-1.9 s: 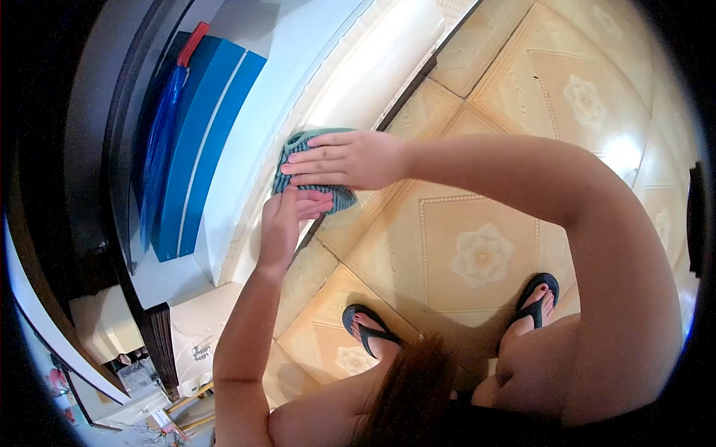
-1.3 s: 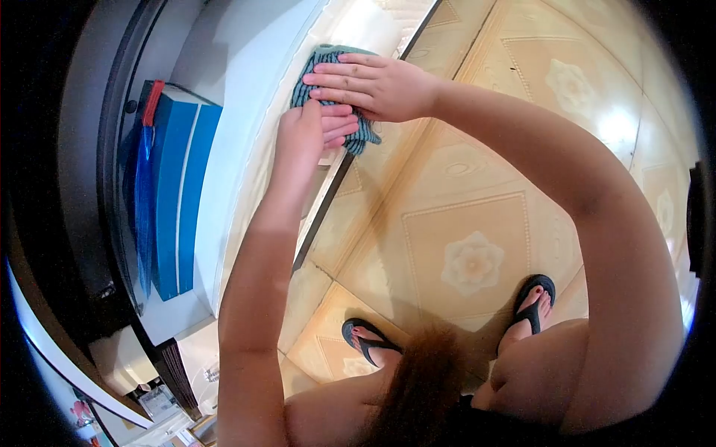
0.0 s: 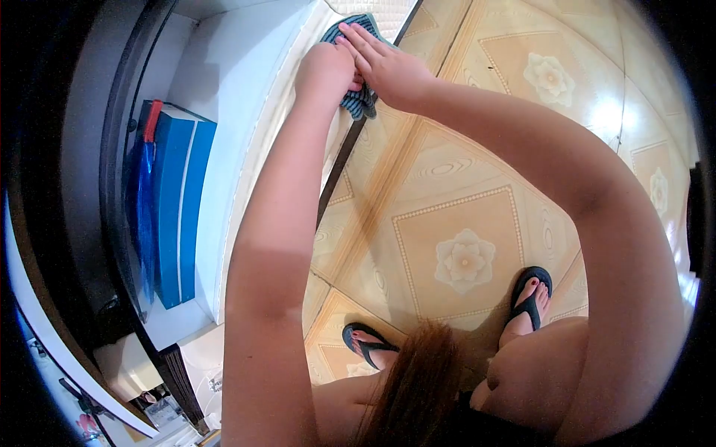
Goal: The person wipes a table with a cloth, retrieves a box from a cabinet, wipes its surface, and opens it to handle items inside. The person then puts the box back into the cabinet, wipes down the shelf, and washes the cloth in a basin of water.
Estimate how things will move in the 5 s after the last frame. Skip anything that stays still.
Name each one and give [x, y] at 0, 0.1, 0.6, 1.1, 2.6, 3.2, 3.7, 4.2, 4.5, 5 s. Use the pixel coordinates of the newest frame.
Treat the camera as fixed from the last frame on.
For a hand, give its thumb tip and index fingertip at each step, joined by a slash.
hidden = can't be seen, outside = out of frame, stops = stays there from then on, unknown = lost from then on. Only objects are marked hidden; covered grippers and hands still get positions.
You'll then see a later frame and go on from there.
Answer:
teal striped cleaning cloth: [356, 61] [357, 62] [364, 51] [371, 59] [291, 261] [260, 306] [278, 292] [268, 320] [279, 417] outside
left hand: [343, 46]/[354, 72] [344, 48]/[352, 74] [353, 54]/[352, 78] [362, 88]/[362, 97] [296, 272]/[300, 284] [250, 299]/[257, 308] [258, 294]/[253, 311] [263, 338]/[267, 343] [272, 429]/[282, 427] outside
right hand: [372, 70]/[338, 38] [373, 74]/[342, 38] [381, 86]/[355, 49] [395, 104]/[365, 66] [318, 280]/[302, 270] [271, 313]/[261, 303] [292, 286]/[298, 277] [293, 321]/[289, 308] [290, 410]/[287, 404] [330, 446]/[324, 444]

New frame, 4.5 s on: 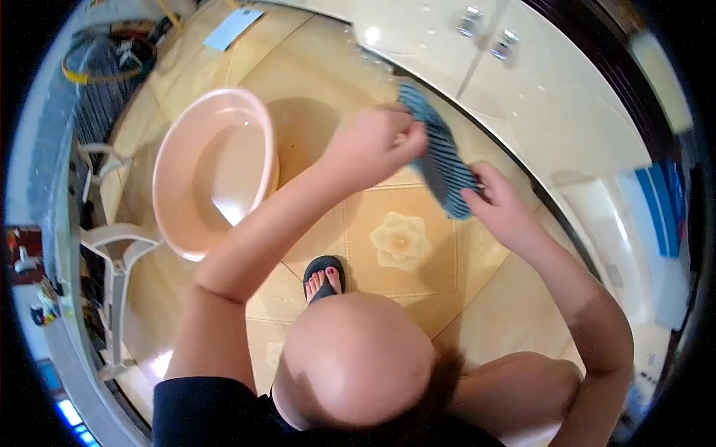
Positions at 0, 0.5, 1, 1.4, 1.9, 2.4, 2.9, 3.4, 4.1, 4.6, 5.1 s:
teal striped cleaning cloth: [440, 154] [224, 172] [240, 179] [231, 175] [181, 176] [209, 192] [208, 181] [200, 197] [199, 197] [199, 185] [197, 184]
left hand: [421, 132]/[403, 147] [209, 171]/[216, 179] [216, 190]/[224, 198] [219, 187]/[228, 194] [189, 178]/[205, 169] [197, 184]/[210, 179] [199, 189]/[219, 180] [183, 195]/[204, 178] [228, 192]/[227, 192] [222, 187]/[222, 190] [214, 186]/[220, 184]
right hand: [461, 190]/[459, 175] [236, 172]/[233, 156] [271, 176]/[276, 170] [244, 186]/[245, 184] [148, 157]/[150, 163] [184, 187]/[208, 160] [194, 172]/[195, 162] [176, 192]/[186, 180] [178, 197]/[190, 202] [182, 172]/[188, 182] [181, 167]/[187, 178]

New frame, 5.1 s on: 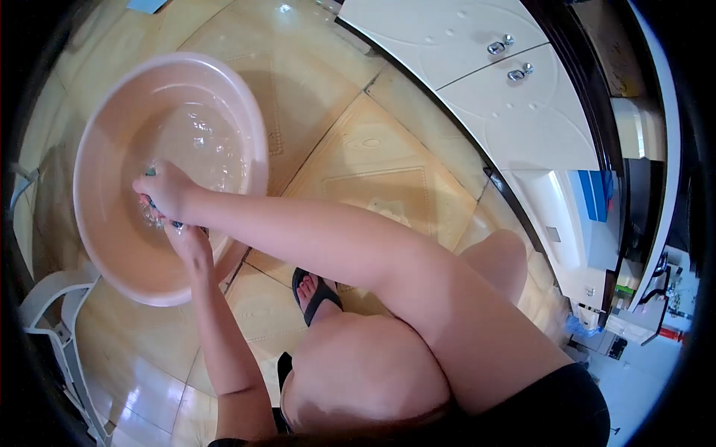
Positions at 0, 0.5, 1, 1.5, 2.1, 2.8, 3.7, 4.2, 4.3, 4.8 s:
teal striped cleaning cloth: [157, 203] [168, 192] [188, 125] [535, 118] [560, 172] [561, 177] [545, 166] [545, 171] [539, 171] [531, 176]
left hand: [183, 203]/[179, 196] [178, 185]/[169, 179] [192, 133]/[181, 113] [532, 142]/[524, 118] [565, 165]/[556, 158] [558, 176]/[552, 155] [539, 146]/[541, 139] [520, 126]/[516, 125] [536, 132]/[529, 136] [534, 126]/[529, 132]
right hand: [132, 183]/[145, 199] [155, 177]/[156, 180] [201, 149]/[194, 97] [538, 121]/[547, 97] [570, 172]/[571, 161] [574, 172]/[575, 161] [575, 175]/[574, 165] [576, 169]/[573, 170] [567, 169]/[561, 168] [556, 170]/[548, 179]

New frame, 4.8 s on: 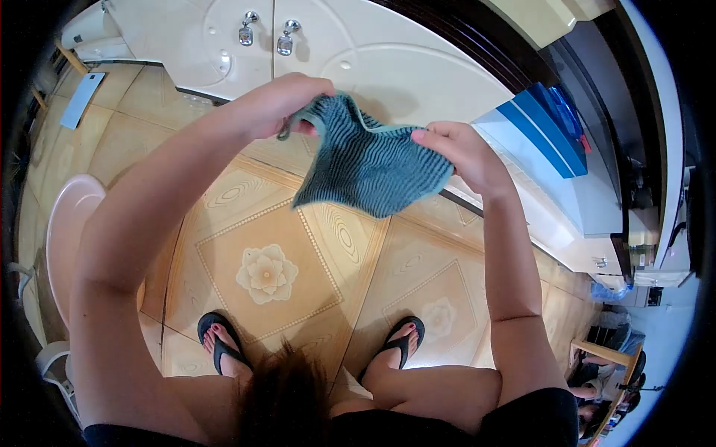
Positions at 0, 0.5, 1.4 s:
teal striped cleaning cloth: [369, 162] [365, 156] [392, 155]
left hand: [336, 90]/[336, 103] [398, 95]/[401, 108] [346, 157]/[345, 138]
right hand: [413, 131]/[416, 152] [390, 134]/[384, 126] [425, 135]/[415, 126]

